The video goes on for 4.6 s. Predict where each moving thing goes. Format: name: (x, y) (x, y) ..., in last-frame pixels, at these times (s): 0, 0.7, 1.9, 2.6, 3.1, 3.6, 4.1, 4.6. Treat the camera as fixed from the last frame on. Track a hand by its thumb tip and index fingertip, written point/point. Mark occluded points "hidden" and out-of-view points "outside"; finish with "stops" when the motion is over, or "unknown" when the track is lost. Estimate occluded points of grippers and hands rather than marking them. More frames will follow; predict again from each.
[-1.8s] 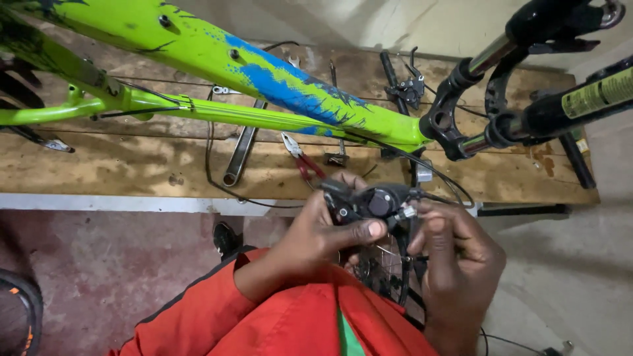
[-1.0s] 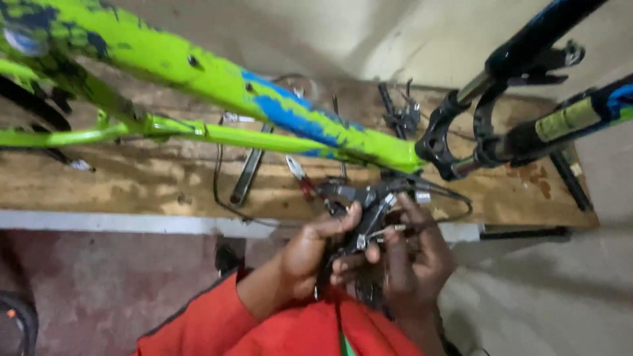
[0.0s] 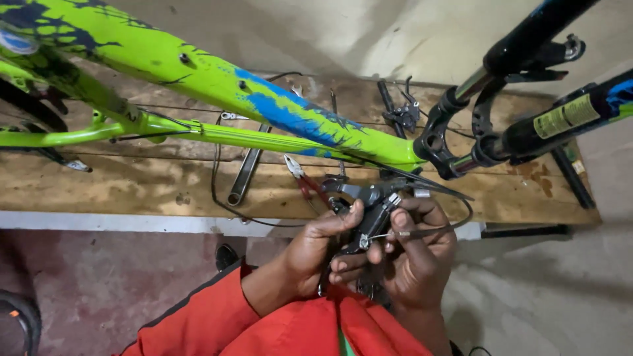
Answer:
left hand: (361, 206)/(385, 237) (368, 208)/(377, 231) (357, 208)/(378, 239) (356, 207)/(380, 239) (356, 208)/(375, 237) (356, 210)/(366, 240) (364, 214)/(368, 243) (364, 217)/(371, 237)
right hand: (399, 214)/(400, 211) (396, 227)/(410, 217) (398, 228)/(399, 219) (399, 227)/(399, 211) (399, 226)/(396, 213) (400, 229)/(399, 214) (401, 225)/(406, 212) (404, 224)/(404, 213)

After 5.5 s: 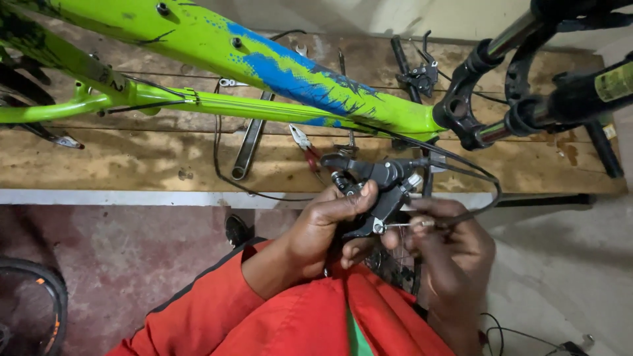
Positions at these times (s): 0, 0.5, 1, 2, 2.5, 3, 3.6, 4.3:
black brake and shifter lever: (386, 193) (383, 195) (371, 200) (386, 204) (388, 205) (391, 204) stops
black brake cable: (497, 188) (496, 186) (490, 197) (482, 187) stops
left hand: (374, 187)/(385, 222) (372, 189)/(387, 214) (362, 197)/(384, 215) (379, 217)/(367, 194) (383, 217)/(371, 196) (383, 218)/(369, 194) (388, 217)/(371, 196) (392, 218)/(373, 198)
right hand: (416, 222)/(412, 205) (421, 189)/(418, 183) (407, 201)/(398, 194) (429, 210)/(422, 197) (424, 204)/(430, 234) (426, 202)/(423, 202) (436, 205)/(430, 198) (440, 208)/(431, 197)

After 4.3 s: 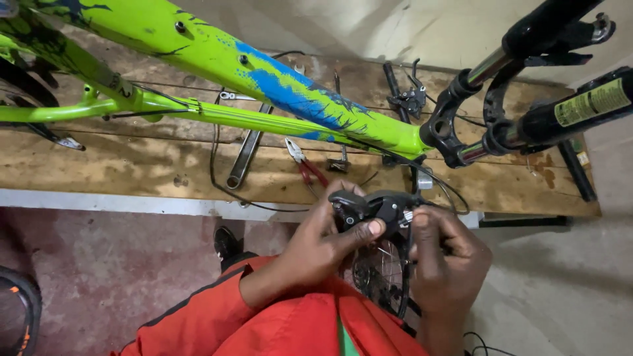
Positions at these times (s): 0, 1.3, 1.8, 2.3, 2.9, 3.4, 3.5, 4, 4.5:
black brake and shifter lever: (383, 211) (388, 215) (371, 203) (377, 210) stops
left hand: (379, 224)/(362, 206) (383, 227)/(368, 209) (366, 200)/(370, 222) (372, 211)/(369, 231) (372, 219)/(358, 198) (379, 230)/(360, 206) stops
right hand: (423, 217)/(416, 207) (463, 214)/(435, 244) (400, 281)/(390, 290) (415, 211)/(404, 204) (460, 232)/(447, 224) (413, 220)/(406, 228) (411, 216)/(410, 236) (411, 215)/(405, 217) (422, 213)/(405, 236)

